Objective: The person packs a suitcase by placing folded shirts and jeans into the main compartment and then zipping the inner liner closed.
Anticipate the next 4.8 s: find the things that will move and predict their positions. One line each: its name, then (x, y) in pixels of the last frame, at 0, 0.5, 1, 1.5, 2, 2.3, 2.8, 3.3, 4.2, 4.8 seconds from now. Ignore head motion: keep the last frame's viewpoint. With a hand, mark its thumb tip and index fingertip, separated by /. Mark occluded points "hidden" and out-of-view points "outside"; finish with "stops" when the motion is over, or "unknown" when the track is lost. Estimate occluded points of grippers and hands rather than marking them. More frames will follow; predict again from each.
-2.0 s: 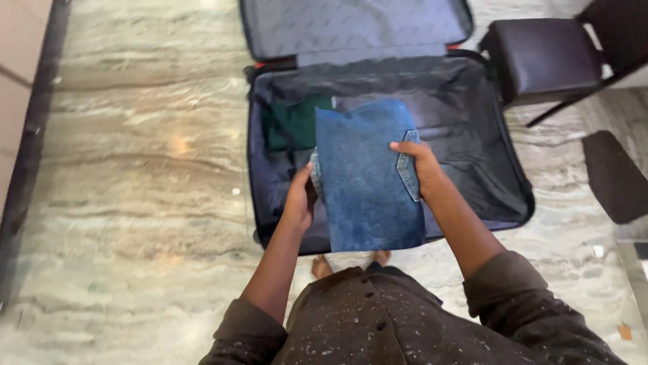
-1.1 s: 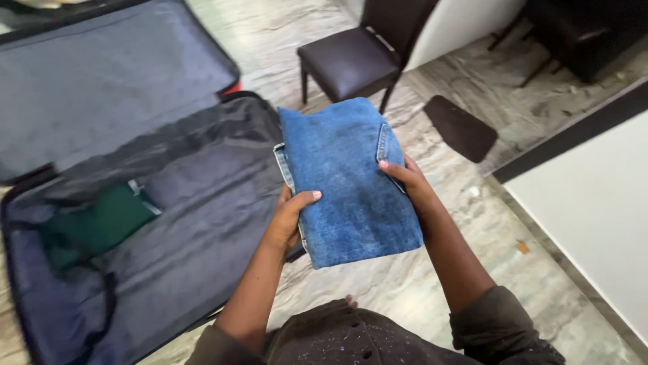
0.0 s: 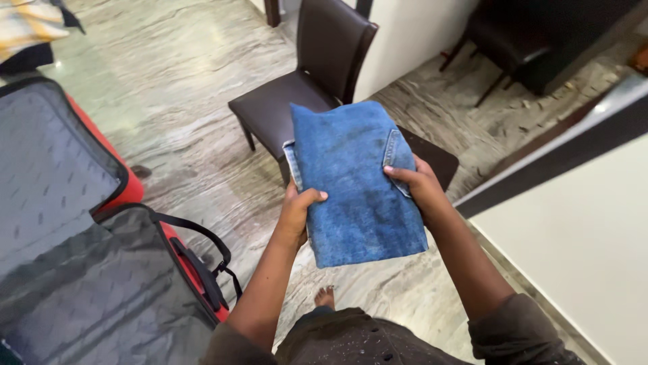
blue denim jeans: (356, 184) (332, 93) (264, 77) (197, 41) (158, 6) outside outside outside outside outside
left hand: (321, 195)/(318, 167) (306, 105)/(297, 95) (245, 85)/(231, 76) (152, 36)/(159, 39) (107, 5)/(134, 12) outside outside outside outside outside
right hand: (388, 168)/(383, 154) (351, 73)/(344, 65) (277, 52)/(271, 47) (204, 15)/(200, 17) outside outside outside outside outside outside

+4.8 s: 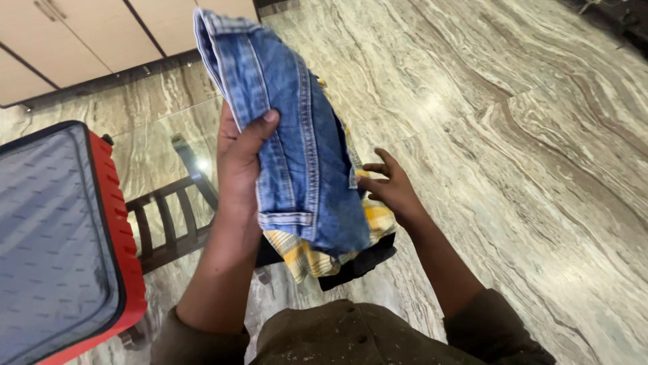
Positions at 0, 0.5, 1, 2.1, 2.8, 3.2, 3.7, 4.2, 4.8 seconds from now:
blue denim jeans: (294, 142) (319, 146) (315, 166) (299, 79) (300, 137) (298, 128) (294, 128) (297, 132) (307, 162)
left hand: (276, 118)/(265, 82) (280, 127)/(243, 72) (297, 168)/(256, 107) (165, 11)/outside (291, 185)/(285, 192) (279, 177)/(276, 179) (280, 177)/(293, 185) (326, 187)/(328, 184) (319, 263)/(317, 257)
right hand: (362, 178)/(375, 150) (365, 205)/(329, 171) (346, 205)/(340, 144) unknown

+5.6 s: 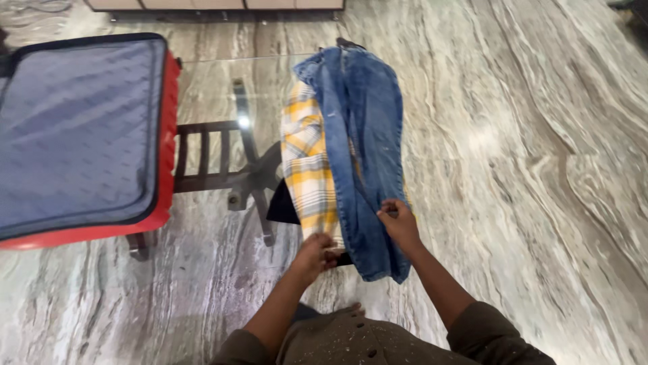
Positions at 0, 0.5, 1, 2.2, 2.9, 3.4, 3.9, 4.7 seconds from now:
blue denim jeans: (364, 157) (375, 101) stops
left hand: (326, 238)/(327, 241) (164, 233)/(170, 231) (12, 312)/(28, 302) outside outside outside outside outside
right hand: (379, 212)/(383, 203) (248, 176)/(250, 171) (115, 209)/(118, 207) outside outside outside outside outside

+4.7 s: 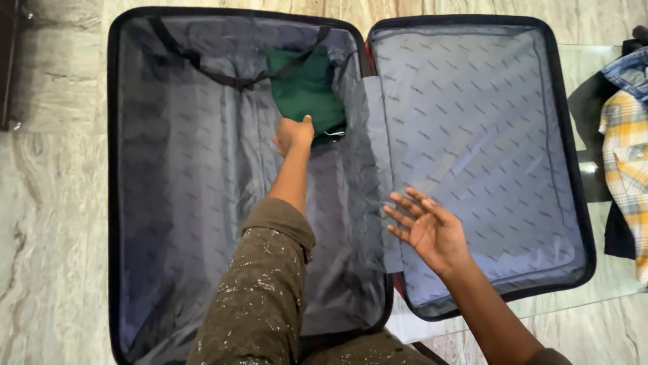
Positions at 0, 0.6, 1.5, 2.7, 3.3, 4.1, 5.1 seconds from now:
dark green garment with white trim: (306, 93) (322, 140) (570, 349) outside outside outside outside
left hand: (309, 118)/(291, 122) (317, 159)/(300, 137) (548, 350)/(543, 312) outside outside outside outside
right hand: (427, 201)/(408, 191) (419, 202)/(405, 192) outside/(644, 332) outside outside outside outside

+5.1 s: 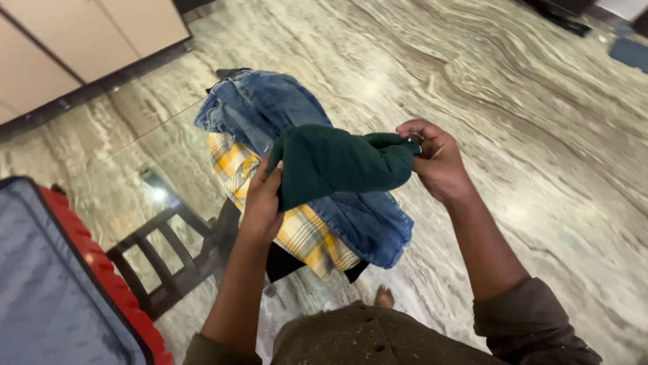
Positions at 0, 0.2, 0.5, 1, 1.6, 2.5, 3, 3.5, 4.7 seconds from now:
dark green garment with white trim: (339, 164) (332, 151) (338, 167) (333, 159) (343, 152) (320, 176) (280, 192) (304, 176) (309, 172)
left hand: (279, 165)/(283, 146) (278, 148)/(280, 132) (283, 150)/(277, 132) (297, 155)/(284, 139) (284, 179)/(283, 167) (301, 140)/(309, 127) (255, 122)/(243, 99) (268, 66)/(250, 50) (313, 224)/(292, 208)
right hand: (403, 162)/(400, 134) (421, 144)/(406, 112) (428, 127)/(407, 111) (423, 78)/(419, 70) (492, 15)/(490, 11) (366, 200)/(360, 140) (394, 230)/(362, 212) (345, 200)/(345, 192) (372, 197)/(375, 179)

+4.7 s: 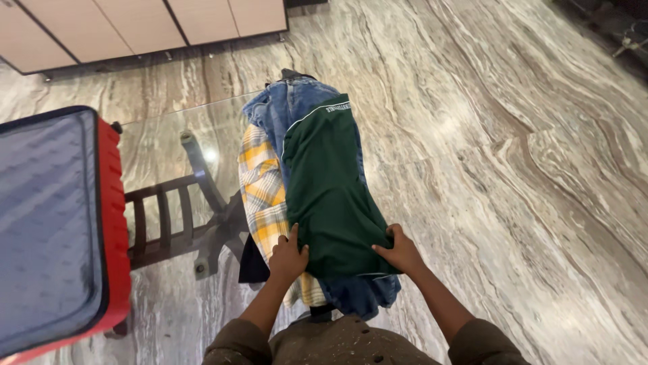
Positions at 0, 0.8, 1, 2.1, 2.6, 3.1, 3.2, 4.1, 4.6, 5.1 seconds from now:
left hand: (307, 247)/(295, 223) (258, 272)/(266, 269) (198, 292)/(213, 285) outside outside outside outside outside outside outside
right hand: (374, 246)/(385, 230) (316, 240)/(314, 239) (260, 244)/(259, 244) (50, 296)/(53, 295) outside outside outside outside outside outside

